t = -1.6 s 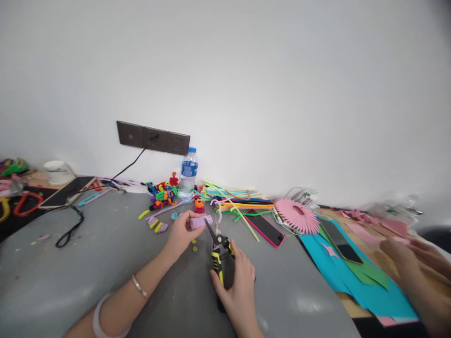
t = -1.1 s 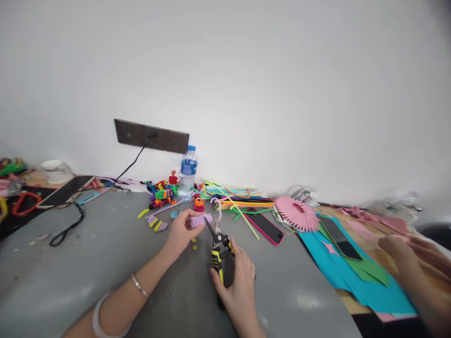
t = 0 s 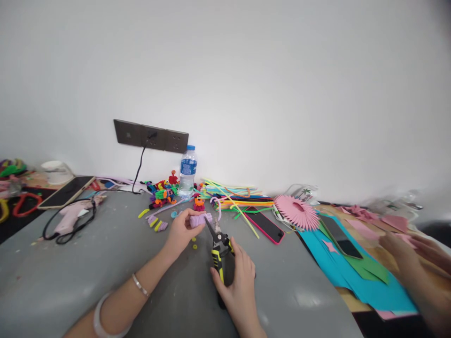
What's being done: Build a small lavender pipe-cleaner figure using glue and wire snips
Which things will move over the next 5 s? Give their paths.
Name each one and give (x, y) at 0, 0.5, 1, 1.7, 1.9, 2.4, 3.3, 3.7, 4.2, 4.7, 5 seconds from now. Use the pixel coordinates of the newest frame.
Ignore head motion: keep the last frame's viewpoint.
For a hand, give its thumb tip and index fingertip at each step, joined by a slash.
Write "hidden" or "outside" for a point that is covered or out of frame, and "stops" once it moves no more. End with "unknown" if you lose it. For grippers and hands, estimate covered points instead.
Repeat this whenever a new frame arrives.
lavender pipe-cleaner figure: (199, 220) (200, 220) (200, 220) (200, 220) (201, 220) (200, 220) (199, 214) (199, 215) (205, 223) (193, 209) (196, 212)
black and yellow wire snips: (221, 250) (222, 250) (222, 250) (222, 250) (224, 250) (226, 251) (248, 248) (258, 251) stops
left hand: (205, 224)/(202, 217) (205, 224)/(201, 218) (204, 224)/(204, 215) (204, 224)/(205, 215) (205, 225)/(205, 216) (203, 223)/(202, 216) (201, 219)/(200, 209) (200, 217)/(201, 212) (207, 226)/(207, 220) (195, 207)/(194, 205) (199, 212)/(198, 209)
right hand: (215, 265)/(232, 240) (215, 264)/(231, 240) (215, 265)/(232, 240) (215, 265)/(232, 240) (218, 265)/(238, 241) (220, 267)/(242, 244) (242, 248)/(245, 234) (216, 208)/(207, 208) (213, 202)/(205, 203) (208, 224)/(198, 222) (206, 233)/(196, 232)

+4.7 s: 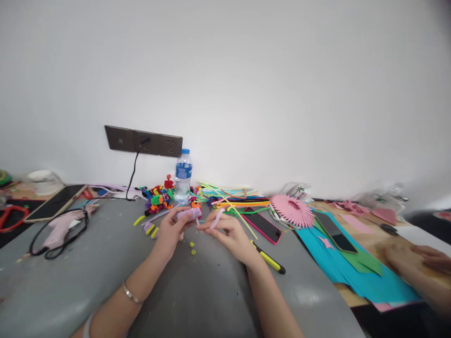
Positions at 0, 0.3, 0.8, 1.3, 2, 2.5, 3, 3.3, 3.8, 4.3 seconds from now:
lavender pipe-cleaner figure: (190, 214) (193, 217) (206, 234) (203, 230) (197, 220) (196, 221) (200, 226) (198, 224) (205, 237) (210, 243)
left hand: (192, 212)/(191, 210) (196, 217)/(195, 214) (208, 239)/(208, 229) (205, 236)/(206, 223) (201, 221)/(200, 214) (200, 220)/(200, 219) (203, 222)/(201, 220) (200, 220)/(197, 219) (208, 235)/(206, 231) (211, 241)/(210, 234)
right hand: (206, 229)/(196, 228) (204, 239)/(194, 238) (217, 210)/(214, 207) (212, 219)/(215, 221) (204, 230)/(210, 234) (209, 226)/(211, 226) (228, 224)/(225, 223) (230, 223)/(223, 233) (218, 235)/(212, 234) (222, 235)/(225, 239)

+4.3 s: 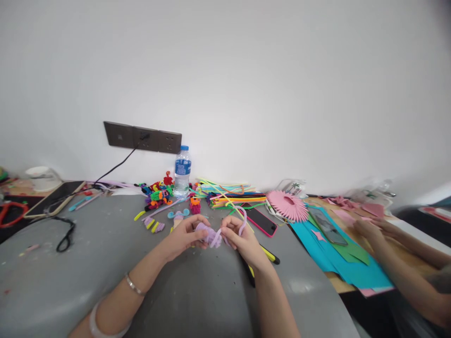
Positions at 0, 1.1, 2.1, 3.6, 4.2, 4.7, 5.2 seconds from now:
lavender pipe-cleaner figure: (209, 235) (207, 226) (199, 216) (203, 225) (203, 224) (205, 231) (210, 238)
left hand: (210, 233)/(209, 227) (212, 232)/(206, 223) (204, 219)/(195, 219) (207, 231)/(203, 224) (208, 228)/(201, 220) (211, 238)/(206, 230) (214, 245)/(206, 232)
right hand: (221, 227)/(223, 232) (215, 226)/(215, 232) (208, 230)/(205, 223) (229, 257)/(218, 295) (212, 262)/(230, 295) (232, 224)/(236, 259) (237, 205)/(218, 213)

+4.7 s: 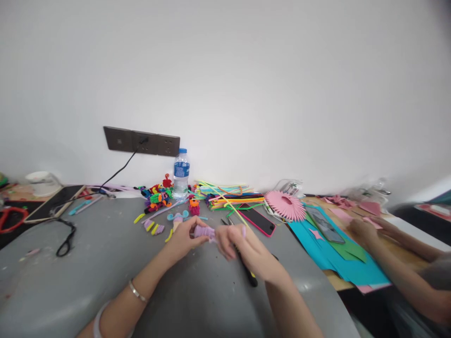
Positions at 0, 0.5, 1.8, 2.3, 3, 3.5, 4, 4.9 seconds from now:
lavender pipe-cleaner figure: (204, 232) (209, 239) (193, 215) (200, 228) (208, 237) (200, 222) (200, 226) (197, 223)
left hand: (210, 239)/(205, 231) (213, 246)/(206, 234) (199, 218)/(191, 212) (204, 233)/(206, 224) (213, 244)/(212, 234) (205, 225)/(202, 218) (202, 229)/(200, 224) (201, 227)/(204, 216)
right hand: (230, 225)/(234, 259) (235, 206)/(217, 214) (208, 234)/(212, 216) (215, 235)/(212, 239) (217, 226)/(219, 234) (208, 230)/(206, 244) (211, 230)/(210, 241) (210, 233)/(209, 237)

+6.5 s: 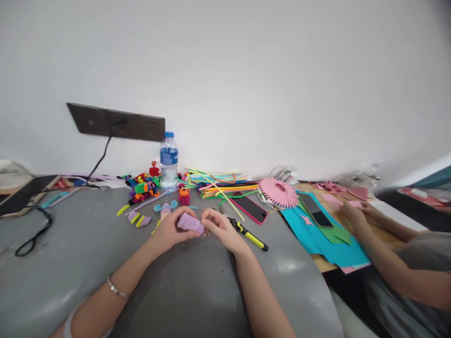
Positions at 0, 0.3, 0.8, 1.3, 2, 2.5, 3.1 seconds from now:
lavender pipe-cleaner figure: (191, 223) (191, 220) (190, 221) (188, 219) (184, 217) (185, 219) (179, 214)
left hand: (199, 232)/(193, 220) (197, 229)/(192, 214) (196, 229)/(192, 217) (194, 226)/(194, 216) (191, 221)/(188, 215) (194, 225)/(192, 218) (186, 217)/(185, 210)
right hand: (201, 220)/(203, 225) (201, 219)/(203, 225) (199, 220)/(201, 219) (198, 220)/(200, 221) (197, 219)/(197, 217) (195, 222)/(195, 225) (193, 219)/(190, 215)

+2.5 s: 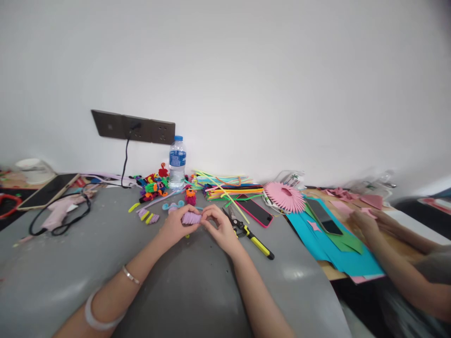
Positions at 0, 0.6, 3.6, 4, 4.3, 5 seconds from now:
lavender pipe-cleaner figure: (192, 218) (186, 212) hidden (185, 209) stops
pink hot glue gun: (60, 210) (60, 210) (210, 199) (226, 222) (222, 227) (221, 226)
left hand: (200, 223)/(198, 217) (193, 216)/(192, 209) unknown
right hand: (201, 220)/(202, 224) (200, 217)/(197, 213) (192, 215)/(189, 204) (219, 231)/(210, 224) (214, 236)/(204, 231) (214, 235)/(204, 234)

